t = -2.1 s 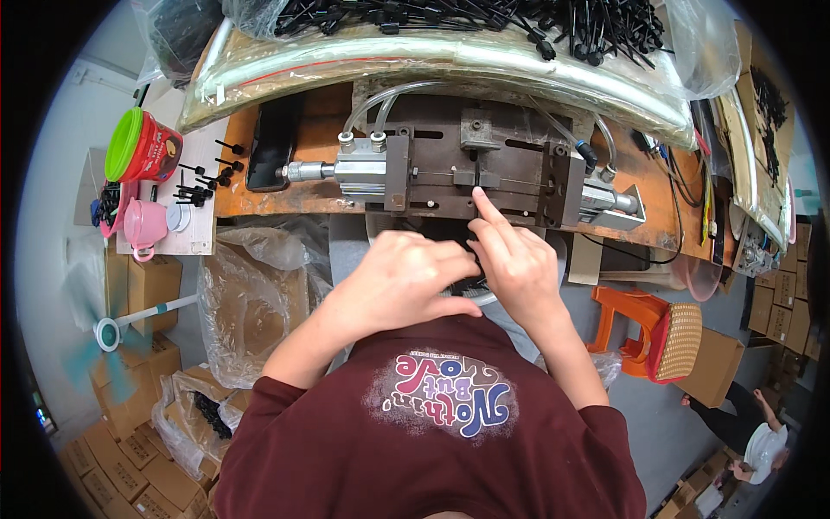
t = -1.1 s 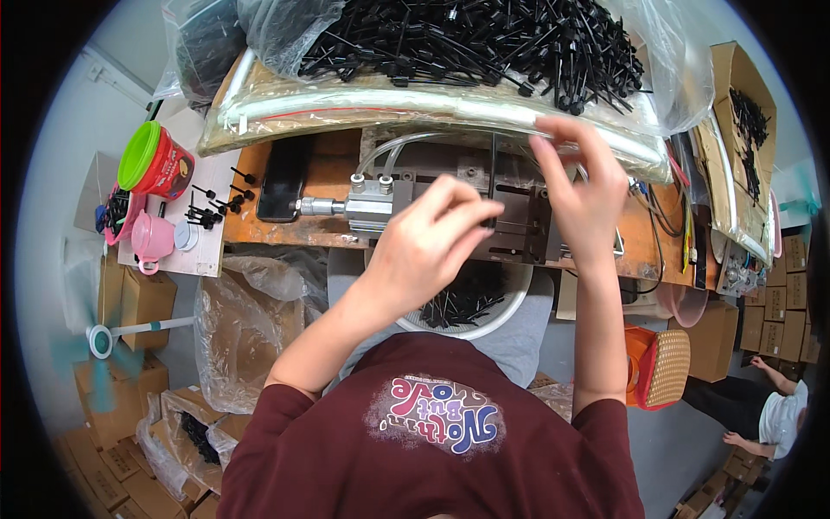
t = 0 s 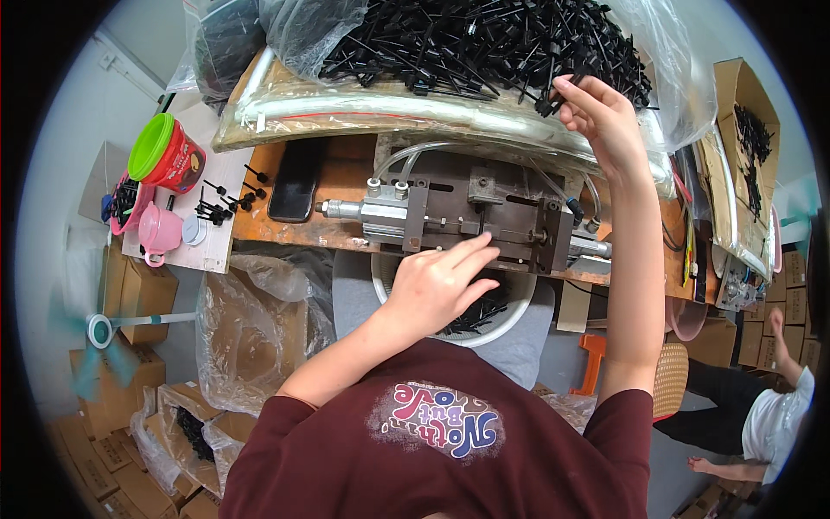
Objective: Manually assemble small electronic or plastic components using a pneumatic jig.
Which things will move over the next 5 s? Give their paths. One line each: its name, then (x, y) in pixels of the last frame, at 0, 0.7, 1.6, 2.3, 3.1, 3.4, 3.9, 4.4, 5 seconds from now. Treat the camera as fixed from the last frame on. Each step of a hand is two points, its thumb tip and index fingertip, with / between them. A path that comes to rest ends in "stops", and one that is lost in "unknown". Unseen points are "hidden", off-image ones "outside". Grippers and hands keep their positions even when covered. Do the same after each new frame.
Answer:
black plastic stem part: hidden (482, 240) (472, 250) (483, 218) hidden hidden hidden hidden hidden
small bunch of black plastic stem parts: (560, 93) (515, 239) (537, 250) (569, 260) (517, 254) (532, 248) (551, 267) (514, 244) (477, 223)
black plastic stem part: hidden hidden hidden hidden hidden (470, 261) (469, 220) (471, 218) hidden
left hand: (483, 277)/(488, 251) (484, 255)/(495, 232) (452, 265)/(467, 242) (477, 280)/(479, 263) (474, 320)/(484, 293) (459, 313)/(464, 290) (463, 273)/(464, 255) (456, 265)/(460, 249) (454, 342)/(456, 315)
right hand: (557, 82)/(552, 86) (493, 270)/(509, 274) (516, 267)/(513, 266) (538, 275)/(533, 270) (501, 264)/(489, 272) (515, 259)/(496, 253) (570, 263)/(523, 238) (502, 291)/(516, 268) (467, 287)/(474, 277)

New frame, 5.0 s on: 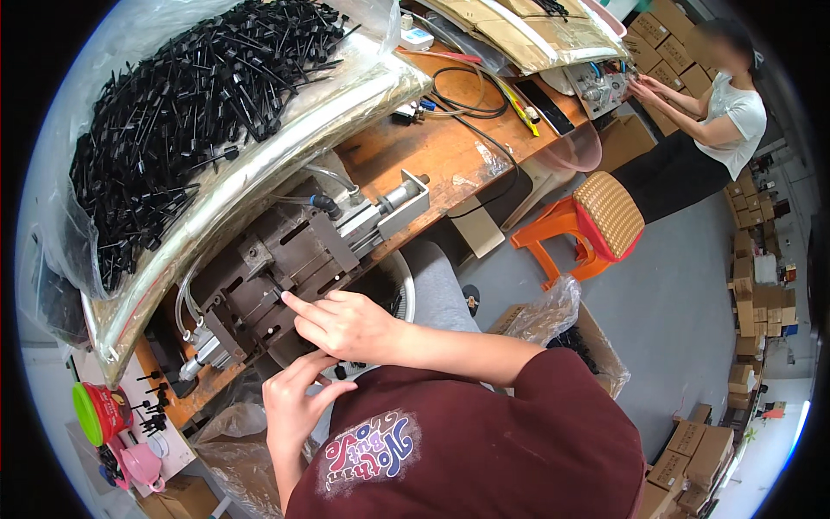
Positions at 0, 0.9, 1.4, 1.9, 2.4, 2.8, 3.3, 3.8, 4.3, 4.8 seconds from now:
black plastic stem part: hidden hidden hidden hidden hidden (227, 156) (237, 273) (278, 280) (273, 279) (280, 293)
left hand: (347, 384)/(329, 365) outside (364, 454)/(360, 476) (329, 380)/(332, 354) (342, 380)/(356, 357) (319, 380)/(330, 362) (281, 316)/(257, 300) (317, 334)/(303, 322) (312, 327)/(299, 317) (323, 345)/(309, 334)
right hand: (317, 336)/(313, 326) (313, 323)/(307, 315) (360, 335)/(349, 312) (617, 154)/(620, 147) (307, 187)/(299, 174) (234, 155)/(233, 142) (267, 302)/(257, 261) (270, 118)/(260, 114) (235, 135)/(224, 134) (298, 32)/(299, 23)

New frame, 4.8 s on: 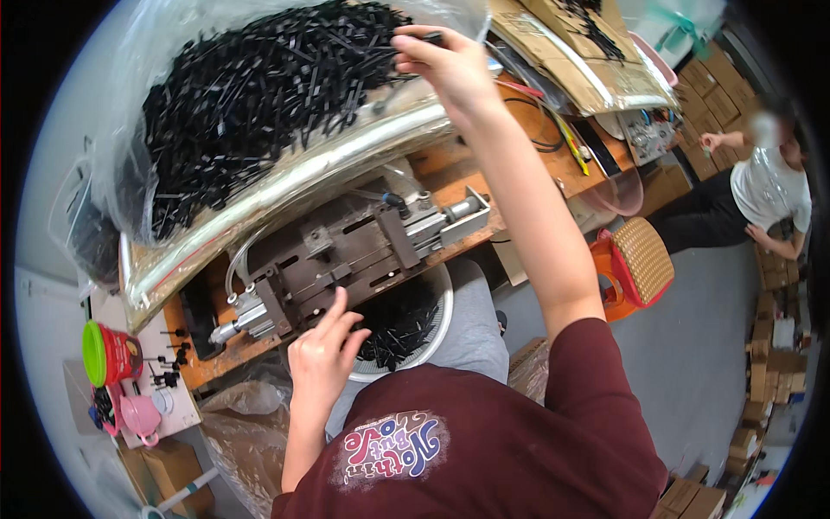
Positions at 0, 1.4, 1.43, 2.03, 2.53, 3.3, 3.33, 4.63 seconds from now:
small bunch of black plastic stem parts: (425, 39) (349, 294) (356, 302) (278, 314) (267, 316) (273, 306) (274, 311) (321, 305)
black plastic stem part: hidden hidden hidden (355, 281) (335, 265) (335, 263) (335, 263) hidden
left hand: (365, 335)/(354, 322) (339, 314)/(343, 310) (353, 319)/(351, 308) (287, 322)/(306, 327) (272, 316)/(289, 309) (265, 310)/(304, 289) (255, 312)/(301, 289) (339, 342)/(317, 288)
right hand: (397, 42)/(397, 34) (376, 310)/(356, 287) (381, 304)/(360, 282) (370, 319)/(367, 303) (364, 310)/(358, 302) (365, 313)/(358, 303) (365, 311)/(358, 301) (373, 321)/(360, 305)

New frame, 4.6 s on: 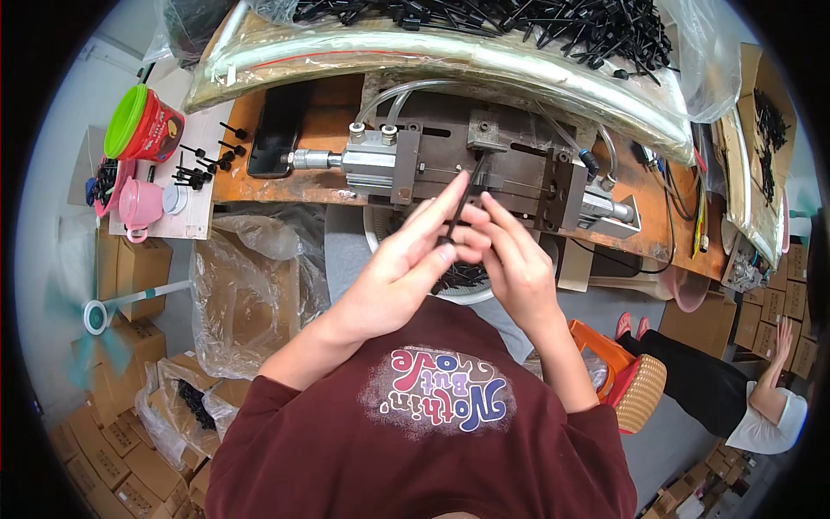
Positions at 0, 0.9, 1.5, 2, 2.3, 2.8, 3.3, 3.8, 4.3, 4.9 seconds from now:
small bunch of black plastic stem parts: (464, 201) (467, 170) (480, 167) (502, 175) hidden hidden hidden hidden hidden hidden
small bunch of black plastic stem parts: hidden (630, 22) (633, 59) (564, 186) (529, 221) (536, 241) (543, 241) (547, 232) (607, 217) (748, 316)
black plastic stem part: hidden hidden hidden hidden hidden (473, 165) (469, 162) (477, 185) hidden hidden
black plastic stem part: hidden hidden hidden hidden hidden hidden hidden hidden (511, 189) (478, 185)
left hand: (462, 253)/(466, 180) (459, 241)/(463, 221) (469, 234)/(474, 217) (489, 199)/(503, 167) (492, 255)/(509, 226) (462, 228)/(463, 212) (452, 225)/(460, 207) (465, 257)/(470, 235) (488, 265)/(498, 237) (472, 264)/(472, 241)
right hand: (481, 246)/(484, 224) (633, 61)/(625, 49) (621, 53)/(621, 42) (572, 172)/(563, 159) (531, 206)/(518, 203) (546, 222)/(534, 217) (553, 225)/(538, 218) (564, 211)/(552, 208) (581, 210)/(578, 203) (754, 332)/(775, 302)

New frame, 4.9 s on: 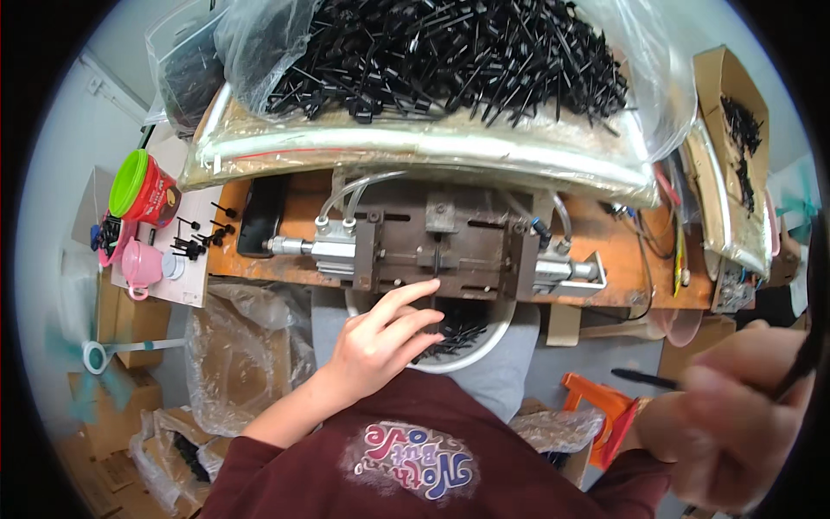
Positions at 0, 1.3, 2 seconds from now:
small bunch of black plastic stem parts: (674, 383) (498, 319) (540, 301)
left hand: (434, 339)/(432, 319) (471, 316)/(469, 293) (435, 309)/(439, 292)
right hand: (691, 393)/(703, 368) (468, 300)/(473, 268) (488, 322)/(533, 257)

